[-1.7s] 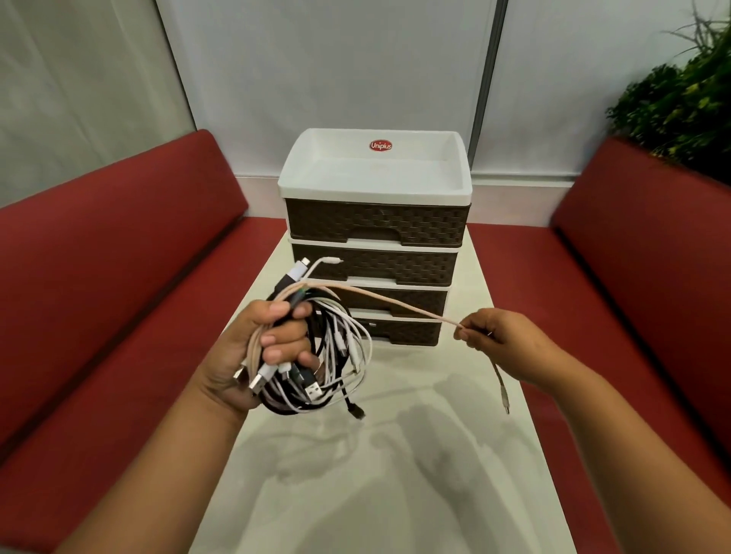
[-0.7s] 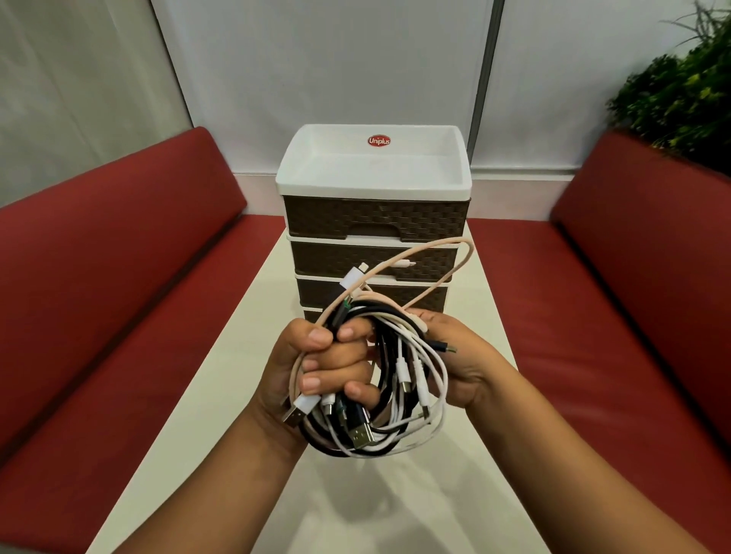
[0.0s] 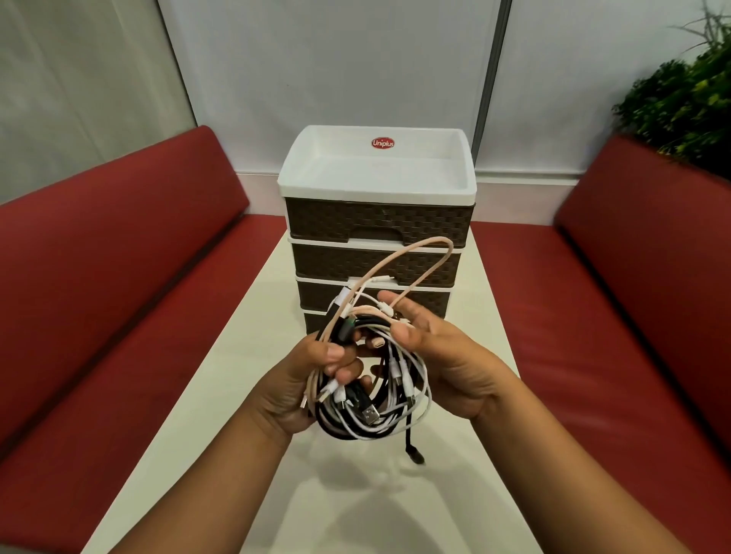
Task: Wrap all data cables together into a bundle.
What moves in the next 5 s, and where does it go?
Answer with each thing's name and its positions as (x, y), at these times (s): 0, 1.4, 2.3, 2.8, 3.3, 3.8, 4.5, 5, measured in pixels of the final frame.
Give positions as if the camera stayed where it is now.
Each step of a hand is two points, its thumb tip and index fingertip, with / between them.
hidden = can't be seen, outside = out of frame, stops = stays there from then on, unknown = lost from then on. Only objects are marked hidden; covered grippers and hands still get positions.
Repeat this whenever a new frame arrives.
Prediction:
bundle of coiled data cables: (370, 371) (374, 354) (349, 335) (373, 369) (377, 354) (383, 343) (382, 335) (369, 319)
left hand: (357, 346)/(363, 350) (366, 334)/(378, 320) (332, 318)/(340, 313) (362, 346)/(371, 330) (368, 329)/(373, 322) (377, 321)/(382, 313) (374, 318)/(387, 318) (358, 294)/(375, 298)
right hand: (389, 338)/(369, 304) (384, 334)/(383, 319) (526, 246)/(532, 243) (443, 311)/(440, 318) (402, 323)/(369, 331) (392, 363)/(380, 336) (379, 323)/(414, 270) (381, 313)/(381, 303)

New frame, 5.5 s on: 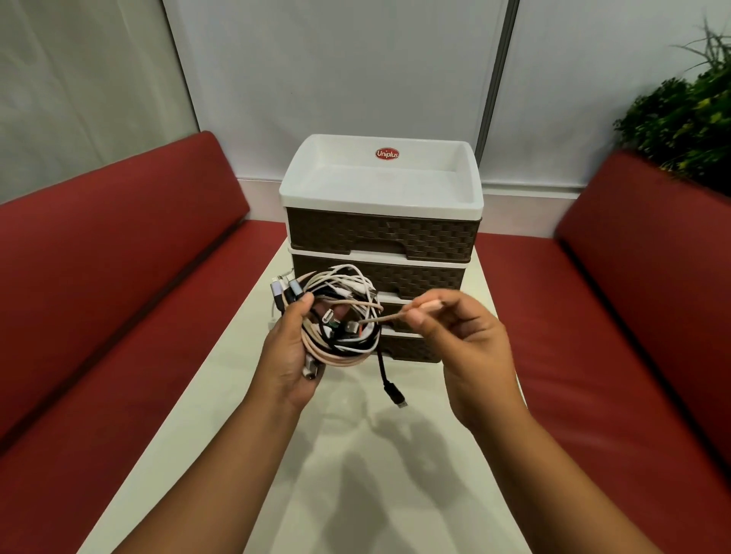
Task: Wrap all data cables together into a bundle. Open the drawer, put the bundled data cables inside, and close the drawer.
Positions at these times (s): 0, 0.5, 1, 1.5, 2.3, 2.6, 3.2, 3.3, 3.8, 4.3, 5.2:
bundle of coiled data cables: (336, 318) (381, 336) (374, 364) (373, 440) (371, 449) stops
brown woven-pattern plastic drawer: (382, 234) (382, 234) (382, 234) (382, 234) (382, 234) (382, 234) (382, 234) (382, 234) (382, 234) (370, 237) (380, 261)
left hand: (315, 298)/(331, 292) (364, 324)/(370, 308) (362, 354)/(363, 342) (358, 419)/(361, 440) (342, 418)/(312, 416) (350, 427)/(336, 419) (382, 326)/(367, 328) (385, 292)/(374, 289) (380, 234)/(382, 245) (376, 236)/(367, 244) (277, 241)/(267, 230)
right hand: (408, 316)/(416, 308) (411, 321)/(405, 324) (403, 351)/(390, 352) (399, 423)/(387, 431) (397, 431)/(393, 427) (396, 432)/(392, 430) (389, 332)/(396, 313) (404, 291)/(408, 272) (427, 198)/(424, 196) (431, 196)/(427, 192) (468, 269)/(469, 258)

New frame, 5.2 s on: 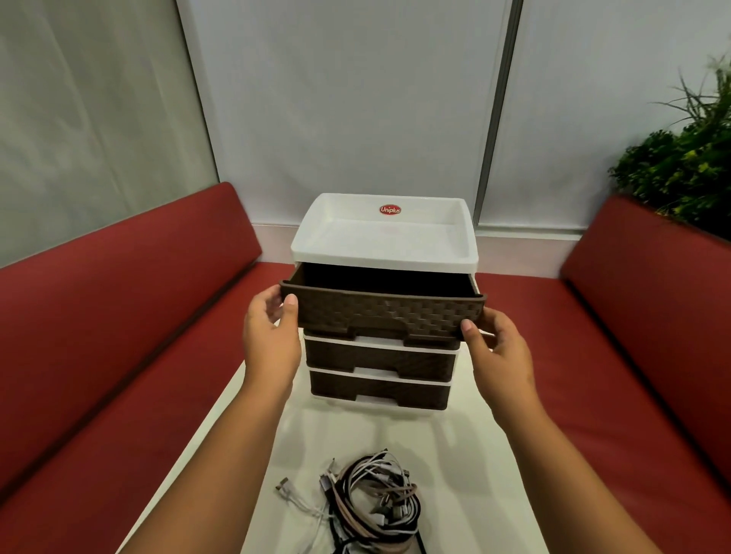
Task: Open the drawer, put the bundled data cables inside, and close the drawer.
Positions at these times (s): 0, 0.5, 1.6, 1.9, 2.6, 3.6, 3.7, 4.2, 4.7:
bundle of coiled data cables: (375, 501) (375, 501) (369, 503) (371, 505) (370, 500) (389, 270) (389, 278) (385, 298) (386, 298)
brown woven-pattern plastic drawer: (383, 312) (379, 325) (377, 337) stops
left hand: (288, 295)/(279, 284) (279, 310)/(274, 300) (336, 470)/(303, 491) (357, 489)/(326, 483) (346, 470)/(331, 466) (357, 249)/(351, 260) (360, 259)/(368, 270) (369, 283)/(367, 294) (365, 269)/(336, 275)
right hand: (466, 321)/(466, 309) (472, 339)/(474, 324) (399, 479)/(417, 497) (404, 487)/(410, 498) (406, 490)/(398, 498) (431, 254)/(434, 257) (425, 263)/(418, 272) (422, 288)/(416, 304) (427, 278)/(421, 285)

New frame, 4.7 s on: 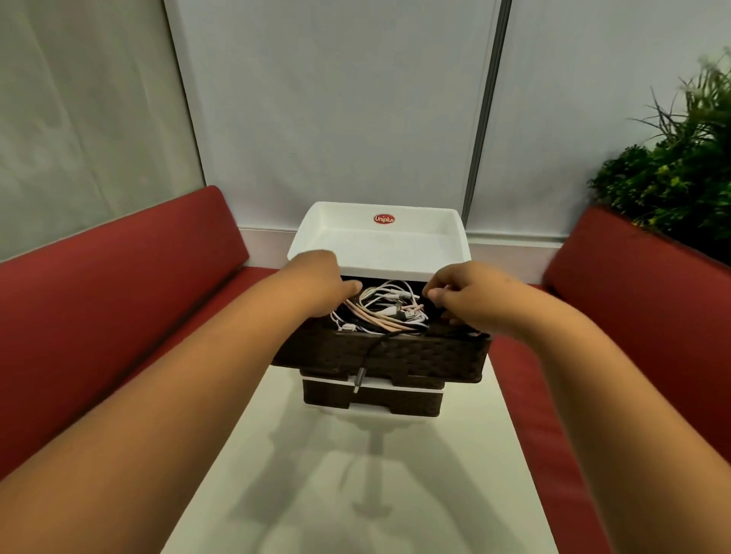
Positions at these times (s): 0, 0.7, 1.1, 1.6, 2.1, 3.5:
bundle of coiled data cables: (385, 310) (392, 312) (392, 310) (384, 311) (370, 310) hidden
brown woven-pattern plastic drawer: (382, 351) (382, 351) (382, 351) (382, 351) (381, 347) (381, 298)
left hand: (364, 281)/(334, 287) (382, 319)/(385, 318) (371, 321)/(379, 313) (353, 304)/(362, 301) (257, 282)/(279, 278) (280, 251)/(287, 252)
right hand: (426, 290)/(420, 297) (451, 325)/(436, 333) (443, 328)/(432, 332) (422, 323)/(427, 322) (444, 358)/(470, 306) (438, 296)/(453, 293)

